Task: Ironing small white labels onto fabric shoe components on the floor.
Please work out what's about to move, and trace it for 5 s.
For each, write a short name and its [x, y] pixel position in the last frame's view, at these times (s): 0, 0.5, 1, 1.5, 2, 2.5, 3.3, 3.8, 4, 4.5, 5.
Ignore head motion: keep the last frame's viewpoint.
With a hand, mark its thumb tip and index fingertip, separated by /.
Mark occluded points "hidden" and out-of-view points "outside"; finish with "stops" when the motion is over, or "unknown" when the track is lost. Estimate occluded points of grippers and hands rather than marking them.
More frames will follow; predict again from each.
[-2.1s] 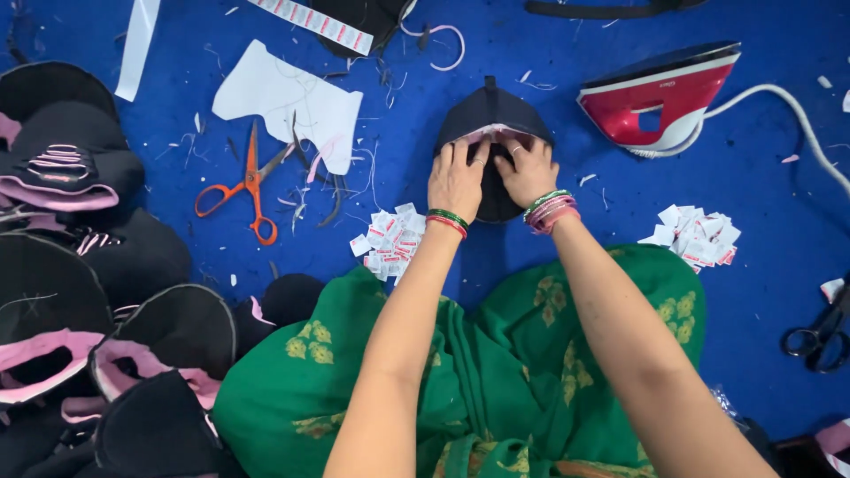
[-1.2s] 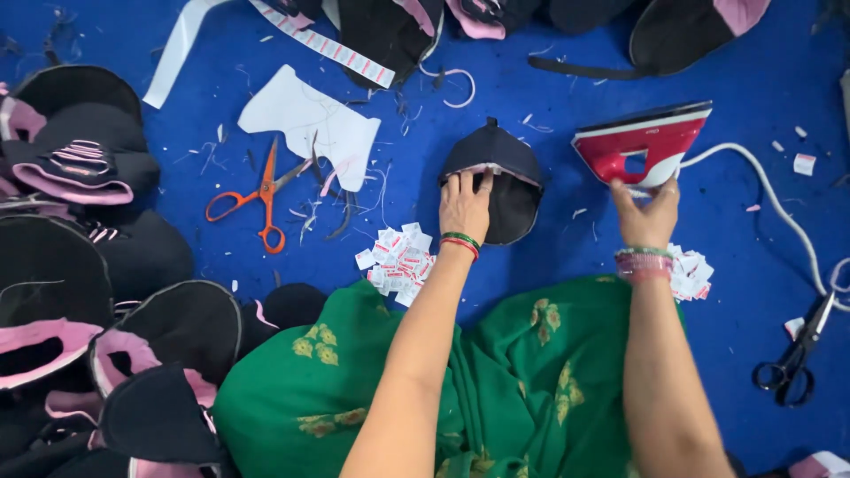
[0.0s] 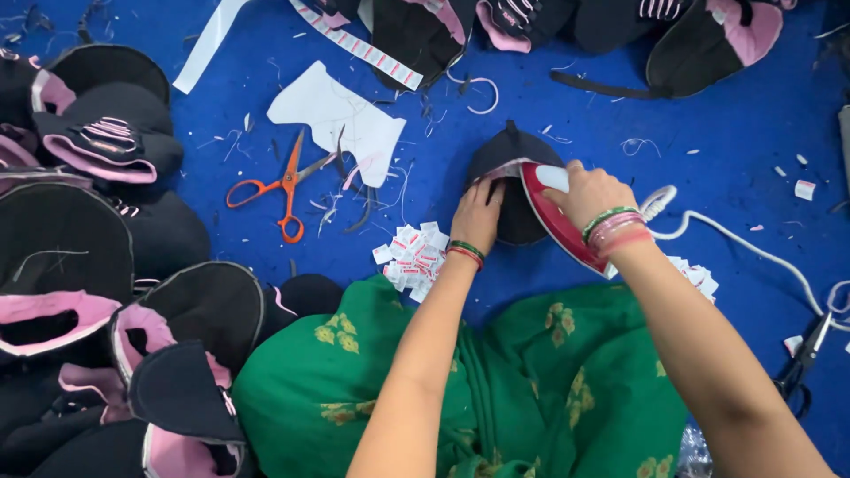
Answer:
red and white electric iron: [571, 212] [556, 196] [566, 196] [564, 196] [564, 199] [548, 200] [552, 199] [590, 212] [656, 256] [670, 159] [648, 193]
black shoe upper with pink lining: [513, 186] [510, 185] [512, 173] [514, 172] [515, 172] [518, 180] [519, 181] [513, 184] [487, 197] hidden hidden
black shoe upper with pink lining: [190, 323] [190, 323] [190, 323] [190, 323] [190, 323] [190, 323] [190, 323] [190, 323] [190, 323] [190, 323] [152, 316]
left hand: [492, 206]/[499, 180] [489, 189]/[488, 166] [498, 172]/[503, 155] [498, 179]/[502, 173] [494, 193]/[489, 156] [483, 203]/[495, 149] [478, 210]/[495, 156] [478, 205]/[486, 148] [470, 156]/[474, 136] [446, 125]/[429, 68] [146, 267]/[143, 236]
right hand: [542, 189]/[570, 171] [531, 189]/[549, 165] [544, 188]/[571, 167] [545, 174]/[572, 162] [536, 175]/[566, 159] [528, 178]/[554, 158] [533, 185]/[556, 164] [560, 202]/[584, 187] [639, 232]/[661, 209] [666, 181]/[689, 149] [622, 224]/[639, 211]

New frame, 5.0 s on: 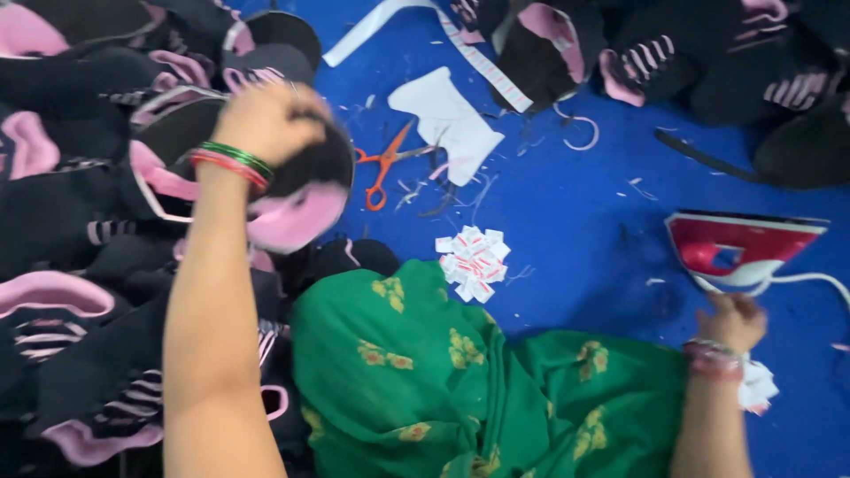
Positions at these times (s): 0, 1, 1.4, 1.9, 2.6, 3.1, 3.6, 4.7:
black shoe upper with pink lining: [299, 186] [586, 247] [588, 241] [581, 248] [589, 250] [582, 244] stops
small white label: hidden hidden hidden [504, 228] [598, 217] stops
left hand: [317, 143]/[323, 123] [531, 234]/[529, 223] [474, 232]/[478, 226] [499, 231]/[493, 223] [583, 217]/[583, 215] [580, 224]/[582, 220] [563, 245]/[584, 226] [566, 243]/[582, 221]
right hand: [707, 288]/[731, 281] [621, 304]/[634, 286] [553, 281]/[578, 239] [550, 288]/[570, 246] [550, 288]/[596, 235] [549, 285]/[596, 236] [559, 283]/[592, 232] [614, 278]/[638, 270]

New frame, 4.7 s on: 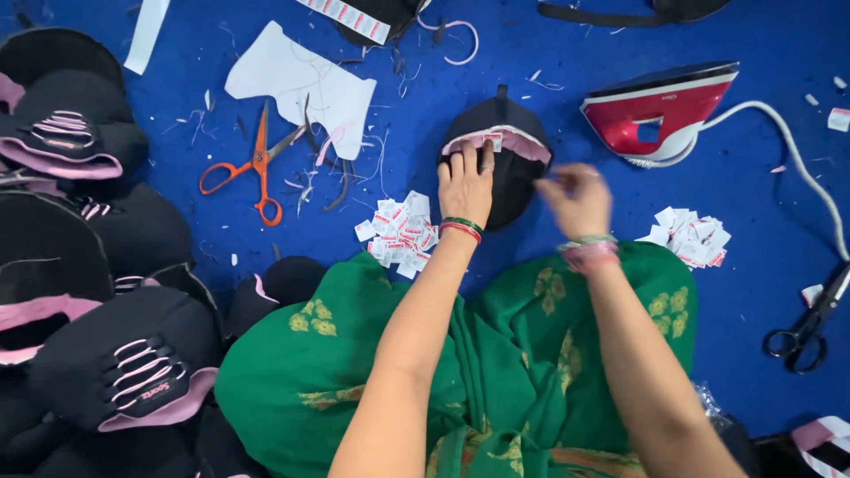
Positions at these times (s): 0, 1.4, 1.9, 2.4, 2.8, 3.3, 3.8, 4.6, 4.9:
red and white electric iron: [657, 114] [569, 191] [551, 181] [575, 183] [562, 180] [564, 173] [556, 168] [542, 177] [550, 184]
left hand: [479, 172]/[486, 140] [484, 175]/[491, 142] [476, 170]/[476, 143] [494, 174]/[496, 141] [496, 175]/[498, 141] [501, 175]/[494, 142] [487, 173]/[486, 147] [487, 189]/[467, 143] [489, 189]/[465, 141]
right hand: [540, 187]/[561, 168] [528, 170]/[565, 149] [520, 164]/[551, 136] [543, 171]/[574, 139] [529, 171]/[563, 141] [524, 167]/[557, 137] [520, 163]/[549, 140] [509, 170]/[536, 149] [518, 178]/[546, 153]

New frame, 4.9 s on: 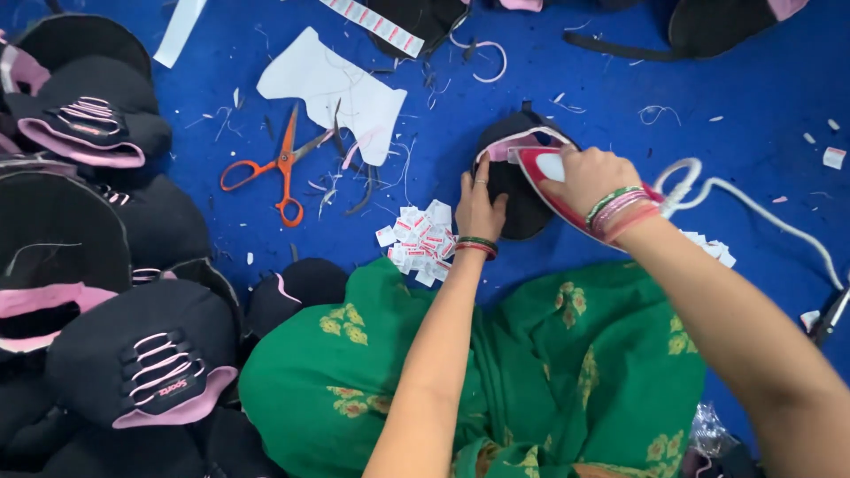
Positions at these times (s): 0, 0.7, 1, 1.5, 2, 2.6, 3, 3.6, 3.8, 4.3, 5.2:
red and white electric iron: [574, 193] [565, 186] [598, 196] [569, 188] [594, 186] [719, 94] [667, 155] [686, 170] stops
black shoe upper with pink lining: hidden hidden hidden hidden hidden hidden hidden hidden [243, 199] [540, 205] [531, 190]
left hand: [504, 199]/[484, 152] [501, 199]/[485, 156] [506, 199]/[490, 153] [502, 197]/[487, 152] [490, 200]/[500, 149] [501, 167]/[511, 153] outside [194, 308]/[186, 286] [238, 230]/[194, 170] [483, 261]/[493, 256] [417, 236]/[412, 223]
right hand: [539, 187]/[564, 164] [528, 165]/[558, 149] [555, 186]/[584, 167] [528, 179]/[551, 158] [548, 183]/[574, 165] [681, 129]/[712, 112] [641, 177]/[673, 157] [591, 233]/[598, 215] [553, 247]/[549, 230] [544, 241]/[548, 216] [515, 239]/[536, 176]

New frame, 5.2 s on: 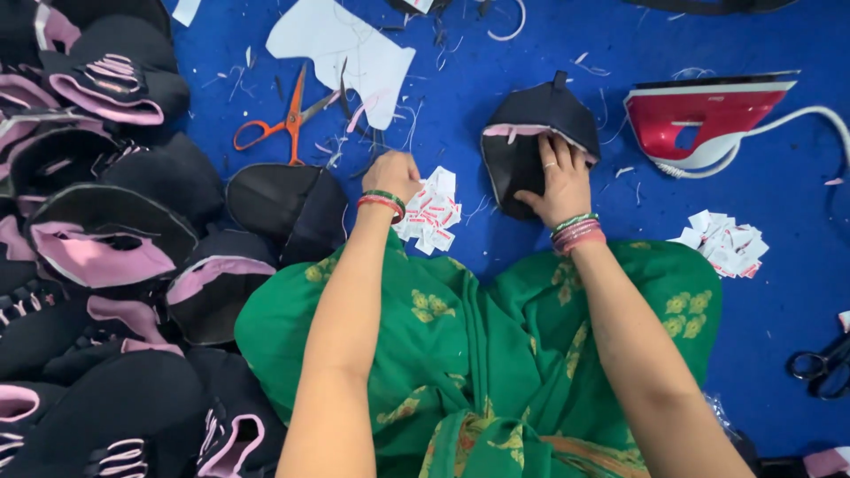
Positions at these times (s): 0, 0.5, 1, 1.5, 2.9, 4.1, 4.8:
red and white electric iron: [704, 123] [704, 123] [704, 123] [704, 123] [713, 118] [621, 173] [633, 174]
black shoe upper with pink lining: [538, 149] [541, 154] [541, 153] [541, 154] [547, 143] [553, 137] [553, 137]
small white label: hidden [456, 173] [551, 133] [546, 135] [551, 123] stops
left hand: [418, 188]/[414, 174] [447, 173]/[448, 171] [538, 129]/[537, 120] [534, 139]/[534, 128] [529, 157]/[542, 124] [521, 156]/[527, 129] [539, 151]/[554, 116]
right hand: [518, 200]/[545, 134] [518, 199]/[556, 133] [520, 207]/[551, 145] [526, 203]/[551, 138] [669, 156]/[711, 150] [587, 148]/[624, 128] [599, 160]/[629, 134]

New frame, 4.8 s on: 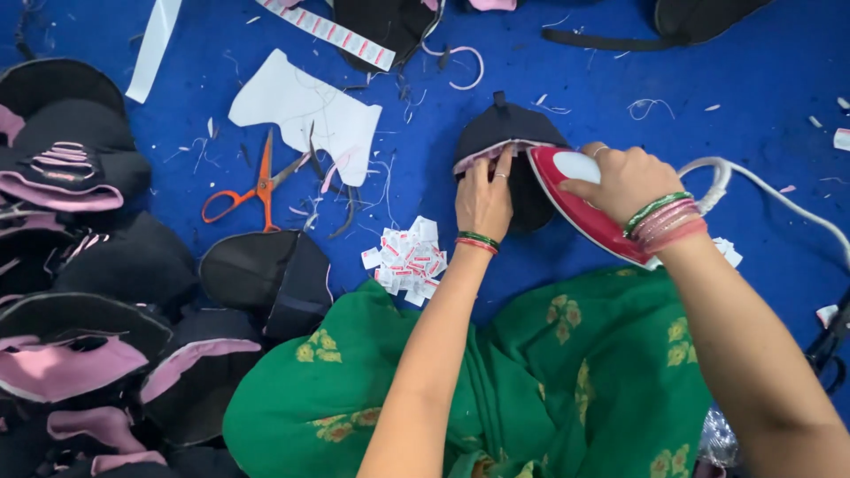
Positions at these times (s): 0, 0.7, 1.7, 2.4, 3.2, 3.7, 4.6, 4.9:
red and white electric iron: [595, 202] [564, 182] [557, 188] [601, 182] [561, 179] [569, 183] [605, 197] [665, 134]
left hand: [501, 181]/[509, 146] [502, 183]/[497, 151] [496, 163]/[488, 166] [506, 224]/[495, 196] [501, 221]/[494, 194] [505, 183]/[502, 156] [493, 190]/[492, 152] [473, 186]/[472, 176]
right hand: [559, 187]/[583, 156] [526, 173]/[552, 139] [522, 174]/[547, 144] [545, 200]/[554, 164] [518, 166]/[543, 145] [530, 165]/[558, 140] [578, 188]/[603, 155] [671, 152]/[698, 127]

